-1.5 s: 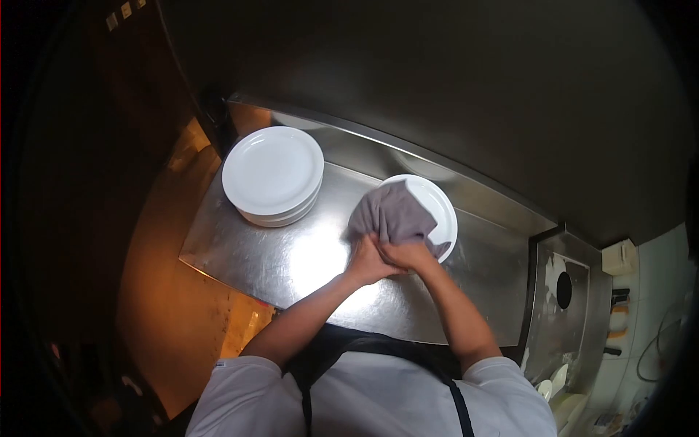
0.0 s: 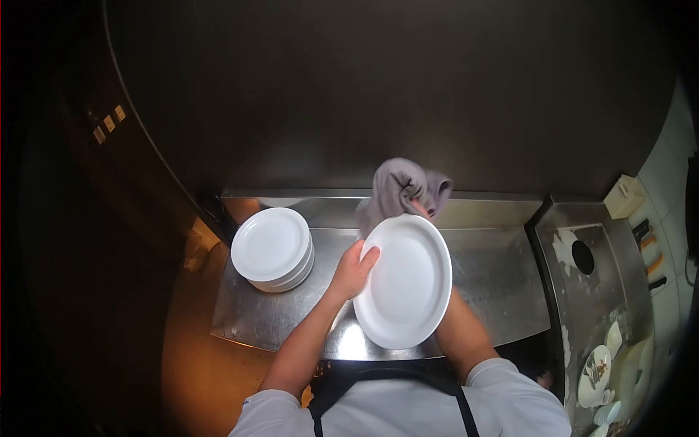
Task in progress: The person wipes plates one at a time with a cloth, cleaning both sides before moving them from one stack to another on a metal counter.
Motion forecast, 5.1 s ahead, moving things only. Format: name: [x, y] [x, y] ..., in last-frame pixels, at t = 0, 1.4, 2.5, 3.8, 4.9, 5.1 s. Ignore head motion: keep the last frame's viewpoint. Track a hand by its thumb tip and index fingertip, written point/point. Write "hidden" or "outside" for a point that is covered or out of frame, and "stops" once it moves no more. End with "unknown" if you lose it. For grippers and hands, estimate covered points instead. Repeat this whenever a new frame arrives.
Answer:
gray cloth: [402, 189] [399, 257] [362, 291] [370, 240] [410, 232] [365, 257]
white plate: [403, 281] [353, 223] [259, 253] [270, 243] stops
left hand: [376, 247]/[379, 247] [300, 243]/[301, 225] [249, 275]/[237, 269] [379, 276]/[354, 261] [399, 295]/[351, 253] [398, 297]/[366, 257]
right hand: [403, 211]/[393, 203] [387, 243]/[385, 235] [354, 293]/[357, 278] [369, 259]/[370, 241] [403, 249]/[402, 235] [372, 278]/[369, 254]

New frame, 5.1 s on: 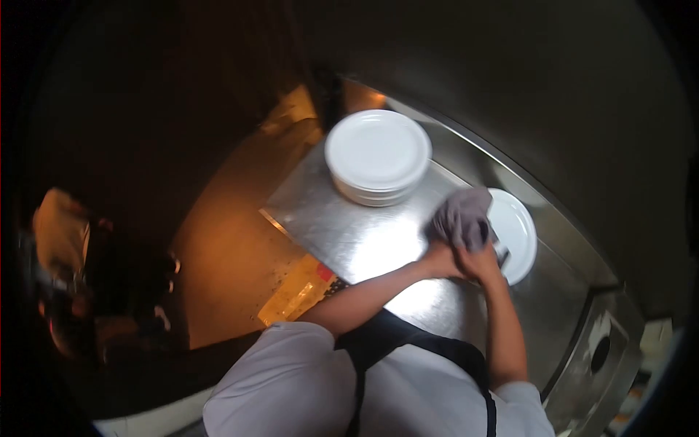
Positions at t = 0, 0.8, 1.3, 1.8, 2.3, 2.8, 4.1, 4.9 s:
gray cloth: [464, 220] [470, 254] [532, 254] [531, 252] [584, 210] [580, 205] [460, 243] [483, 239]
white plate: [501, 235] [498, 233] [500, 239] [498, 239] [534, 270] [513, 303] [459, 180] [449, 177]
left hand: [467, 277]/[468, 222] [474, 263]/[465, 221] [479, 223]/[464, 200] [483, 208]/[477, 192] [530, 224]/[521, 218] [520, 256]/[509, 248] [401, 171]/[409, 164] [395, 155]/[408, 150]
right hand: [458, 244]/[470, 220] [470, 282]/[468, 260] [524, 255]/[536, 242] [527, 253]/[538, 243] [563, 260]/[555, 244] [573, 251]/[567, 231] [493, 230]/[497, 215] [496, 218]/[489, 205]

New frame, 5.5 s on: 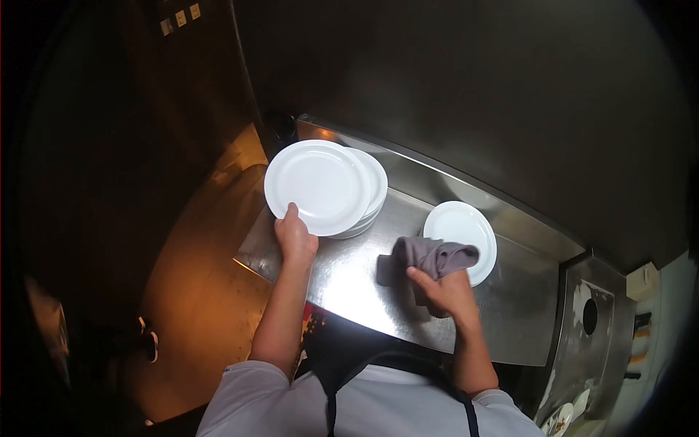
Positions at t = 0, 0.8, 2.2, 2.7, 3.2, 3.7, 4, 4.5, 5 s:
gray cloth: [433, 260] [496, 237] [437, 238] [489, 244] [535, 187] [477, 196] [489, 258] [471, 248] [484, 233]
white plate: [318, 188] [338, 183] stops
white plate: [460, 239] [460, 239] [473, 236] [480, 239] [516, 263] [493, 279] [458, 204] [452, 205] [431, 217]
left hand: [293, 201]/[295, 196] [318, 207]/[284, 205] [422, 241]/[422, 234] [456, 224]/[437, 208] [485, 236]/[478, 226] [467, 240]/[458, 229] [422, 199]/[407, 194] [406, 213]/[405, 199] [384, 202]/[391, 193]
right hand: [413, 272]/[429, 248] [533, 220]/[519, 213] [431, 250]/[441, 218] [485, 249]/[503, 230] [516, 253]/[513, 241] [490, 254]/[484, 241] [496, 238]/[489, 227] [493, 231]/[484, 221] [489, 225]/[481, 215]

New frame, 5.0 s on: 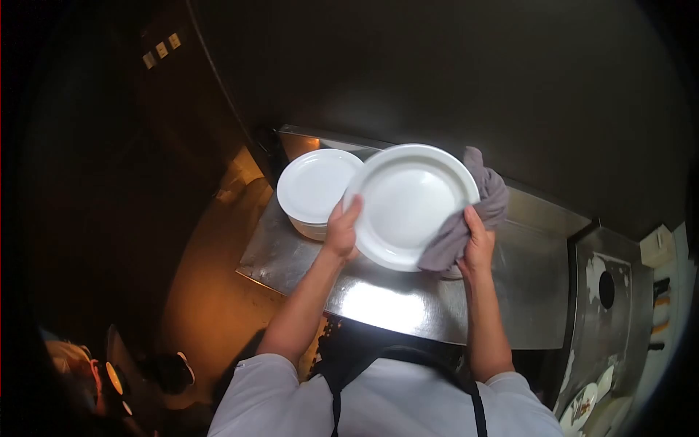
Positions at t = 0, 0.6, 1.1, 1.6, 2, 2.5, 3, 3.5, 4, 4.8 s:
gray cloth: [470, 216] [410, 266] [438, 255] [460, 212] [473, 210] [422, 220] [466, 236] [461, 253] [433, 249] [543, 184]
white plate: [411, 206] [316, 199] [318, 189] [321, 183] stops
white plate: [459, 229] [459, 229] [459, 229] [459, 229] [451, 222] [451, 224] [442, 222] [441, 223] [448, 224] [500, 219]
left hand: [359, 198]/[369, 188] [290, 214]/[290, 208] [299, 214]/[282, 207] [422, 240]/[404, 226] [429, 250]/[411, 225] [430, 253]/[412, 228] [446, 273]/[410, 222] [446, 271]/[410, 223] [441, 270]/[416, 225] [460, 201]/[449, 195]
right hand: [473, 207]/[465, 198] [411, 268]/[412, 253] [444, 255]/[440, 242] [455, 233]/[471, 207] [465, 229]/[484, 204] [435, 233]/[429, 208] [472, 258]/[470, 231] [473, 273]/[468, 245] [440, 277]/[437, 244] [548, 211]/[526, 192]

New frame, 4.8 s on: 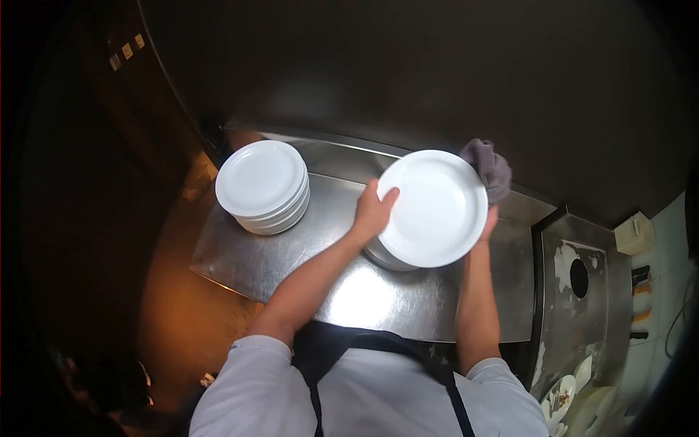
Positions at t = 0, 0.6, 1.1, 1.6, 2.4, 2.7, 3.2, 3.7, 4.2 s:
gray cloth: [489, 169] [385, 160] [409, 208] [408, 211] [319, 204] [339, 203] [366, 194] [361, 286] [365, 277]
white plate: [431, 209] [404, 235] [321, 215] [302, 220] [336, 173] [358, 173] [341, 184] [379, 204] [347, 176]
left hand: [396, 190]/[386, 185] [366, 205]/[362, 197] [272, 214]/[278, 208] [253, 221]/[271, 213] [293, 181]/[310, 174] [318, 188]/[322, 175] [286, 182]/[309, 172] [325, 190]/[327, 184] [286, 185]/[285, 186]
right hand: [497, 199]/[470, 178] [419, 227]/[395, 216] [417, 198]/[431, 178] [425, 189]/[443, 204] [371, 235]/[351, 215] [349, 236]/[339, 213] [390, 227]/[383, 205] [445, 233]/[433, 210] [428, 225]/[408, 210]

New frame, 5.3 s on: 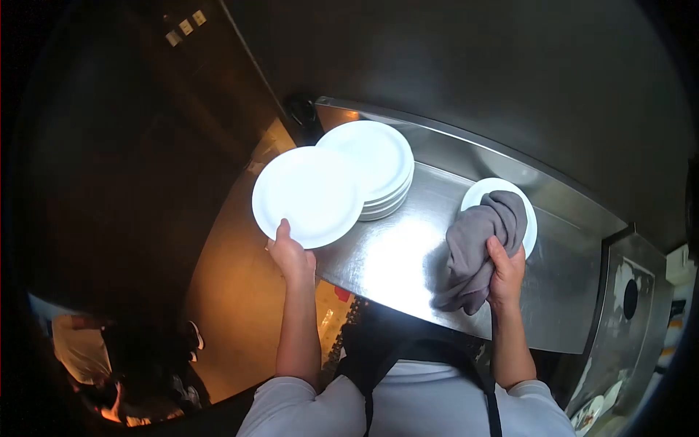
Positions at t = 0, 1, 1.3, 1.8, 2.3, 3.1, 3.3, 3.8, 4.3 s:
gray cloth: [478, 246] [548, 208] [499, 180] [457, 200] [466, 201] [518, 197] [533, 197] [522, 276] [584, 208]
white plate: [308, 198] [349, 159] stops
white plate: [500, 216] [500, 216] [500, 216] [498, 207] [509, 209] [510, 221] [511, 224] [502, 204] [491, 229]
left hand: [284, 218]/[282, 209] [417, 224]/[379, 201] [470, 250]/[441, 215] [475, 269]/[449, 220] [477, 269]/[456, 217] [484, 203]/[477, 187] [480, 198]/[477, 184] [463, 178]/[461, 176] [460, 191]/[457, 186]
right hand: [494, 238]/[495, 218] [549, 197]/[562, 188] [481, 209]/[488, 199] [464, 223]/[464, 204] [467, 222]/[469, 203] [526, 218]/[533, 199] [552, 211]/[557, 194] [564, 231]/[561, 206] [562, 225]/[552, 188]

